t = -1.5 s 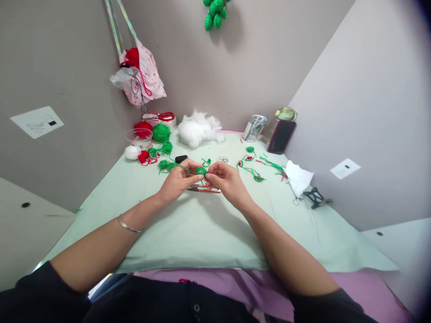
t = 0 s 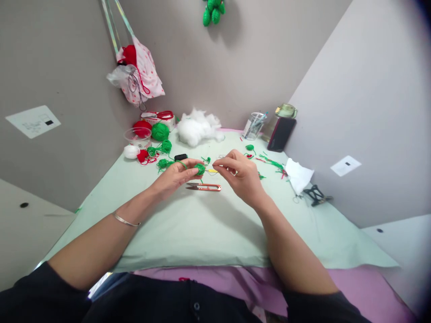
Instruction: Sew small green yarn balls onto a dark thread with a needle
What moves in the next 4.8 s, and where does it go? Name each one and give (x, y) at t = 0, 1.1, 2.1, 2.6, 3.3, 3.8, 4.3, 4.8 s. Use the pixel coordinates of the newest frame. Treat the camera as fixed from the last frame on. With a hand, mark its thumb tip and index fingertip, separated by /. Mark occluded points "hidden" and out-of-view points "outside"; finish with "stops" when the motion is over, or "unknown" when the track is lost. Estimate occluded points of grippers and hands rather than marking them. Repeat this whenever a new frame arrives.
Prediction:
needle with dark thread: (213, 164) (208, 172) (207, 172) (207, 174) (201, 172) (238, 165) (233, 154) (210, 190)
left hand: (199, 169)/(204, 164) (201, 175)/(203, 167) (202, 177)/(203, 170) (204, 178)/(204, 170) (206, 179)/(202, 175) (198, 173)/(195, 167) (200, 174)/(201, 158) (199, 172)/(196, 163)
right hand: (217, 166)/(213, 168) (213, 172)/(210, 177) (211, 173)/(207, 174) (207, 174)/(210, 176) (204, 176)/(200, 176) (234, 165)/(232, 168) (236, 159)/(234, 160) (215, 190)/(212, 190)

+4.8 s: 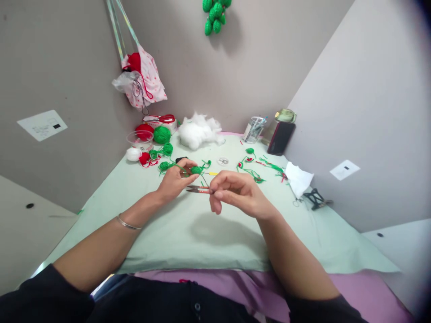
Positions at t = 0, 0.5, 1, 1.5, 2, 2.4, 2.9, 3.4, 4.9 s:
small green crocheted ball: (196, 170) (194, 164) (193, 165) (190, 162) (194, 164) (196, 166) (195, 165) (196, 167) (198, 170)
needle with dark thread: (211, 193) (190, 202) (205, 185) (210, 192) (201, 176) stops
left hand: (200, 175)/(197, 166) (195, 166)/(193, 160) (198, 170)/(194, 161) (195, 165)/(191, 158) (196, 167)/(195, 160) (198, 171)/(197, 161) (198, 170)/(196, 161) (199, 171)/(197, 164) (201, 172)/(200, 167)
right hand: (216, 193)/(213, 193) (197, 206)/(196, 210) (209, 186)/(206, 186) (212, 189)/(210, 189) (204, 177)/(203, 180) (203, 178)/(203, 181) (204, 178)/(204, 182) (204, 177)/(204, 181) (202, 175)/(207, 177)

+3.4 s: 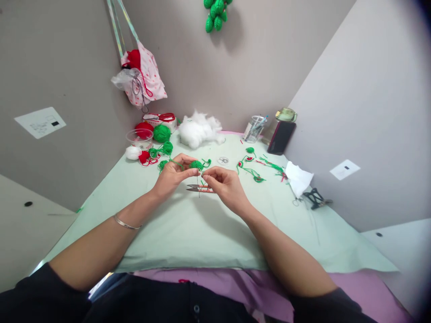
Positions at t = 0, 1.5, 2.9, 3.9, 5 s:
small green crocheted ball: (196, 166) (199, 168) (206, 180) (208, 186) (195, 167)
needle with dark thread: (201, 174) (202, 173) (210, 170) (254, 142) (218, 164)
left hand: (199, 170)/(197, 163) (202, 171)/(200, 166) (210, 183)/(209, 178) (212, 190)/(214, 184) (199, 169)/(198, 162)
right hand: (204, 176)/(204, 180) (203, 174)/(207, 176) (212, 169)/(212, 173) (255, 139)/(252, 147) (220, 167)/(218, 170)

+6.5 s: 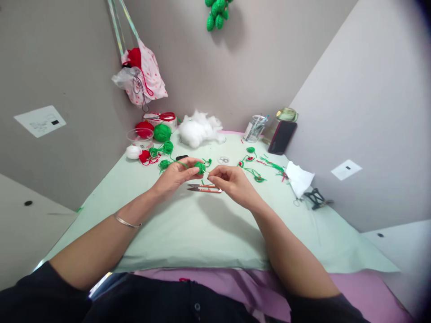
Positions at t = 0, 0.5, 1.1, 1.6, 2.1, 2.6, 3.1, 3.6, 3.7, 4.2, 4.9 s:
small green crocheted ball: (200, 168) (200, 168) (199, 167) (200, 168) (199, 167) (199, 168) (201, 170) (205, 177) (205, 178) (208, 184) (201, 171)
needle with dark thread: (207, 175) (205, 176) (203, 174) (204, 173) (205, 173) (205, 173) (205, 174) (209, 173) (209, 173) (249, 147) (211, 169)
left hand: (200, 169)/(204, 164) (201, 171)/(202, 163) (201, 171)/(195, 164) (203, 174)/(195, 166) (201, 172)/(195, 164) (202, 172)/(196, 165) (204, 176)/(198, 168) (209, 182)/(207, 174) (209, 183)/(207, 176) (210, 185)/(212, 181) (204, 172)/(207, 167)
right hand: (210, 178)/(210, 182) (209, 179)/(208, 184) (205, 177)/(205, 180) (206, 175)/(206, 179) (208, 175)/(202, 176) (209, 175)/(203, 177) (205, 175)/(212, 178) (208, 175)/(210, 176) (211, 171)/(212, 173) (247, 145)/(252, 154) (217, 171)/(212, 174)

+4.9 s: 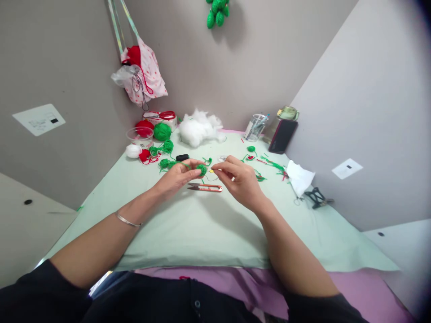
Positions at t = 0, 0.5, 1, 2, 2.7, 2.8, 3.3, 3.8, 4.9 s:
left hand: (204, 171)/(207, 165) (204, 173)/(204, 166) (205, 176)/(206, 170) (207, 175)/(208, 166) (204, 180)/(205, 175) (203, 178)/(204, 171) (203, 172)/(201, 162) (203, 173)/(202, 163) (206, 177)/(205, 168)
right hand: (217, 170)/(212, 172) (218, 172)/(212, 176) (214, 174)/(211, 177) (213, 173)/(210, 172) (212, 167)/(212, 174) (220, 161)/(220, 170) (217, 167)/(213, 171) (214, 170)/(211, 175) (210, 172)/(212, 175)

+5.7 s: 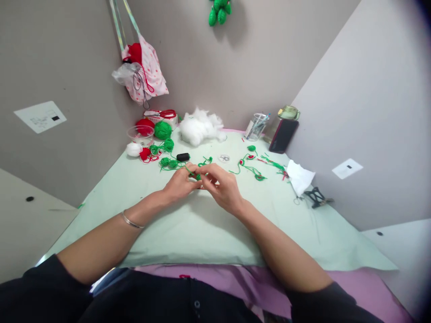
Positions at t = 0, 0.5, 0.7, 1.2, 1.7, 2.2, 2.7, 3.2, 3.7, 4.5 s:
small green crocheted ball: (197, 177) (191, 167) (192, 171) (190, 163) (194, 165) (198, 169) (184, 155) (148, 148) (152, 154) (152, 154)
needle with dark thread: (196, 171) (225, 157) (198, 176) (198, 176) (198, 176) (198, 176) (198, 176) (198, 176) (198, 176) (204, 176)
red thread snips: (203, 187) (203, 187) (203, 187) (210, 177) (213, 180) (214, 180) (219, 178) (206, 205) stops
left hand: (204, 181)/(202, 179) (196, 172)/(193, 166) (197, 174)/(196, 170) (193, 166)/(193, 160) (198, 170)/(194, 161) (202, 174)/(198, 165) (186, 158)/(183, 151) (158, 144)/(156, 149) (192, 165)/(194, 164) (207, 178)/(205, 183)
right hand: (203, 174)/(201, 176) (225, 158)/(226, 158) (217, 171)/(216, 165) (212, 169)/(210, 176) (204, 170)/(202, 180) (204, 171)/(206, 179) (213, 174)/(208, 182) (230, 165)/(224, 165) (224, 172)/(222, 175) (204, 174)/(204, 177)

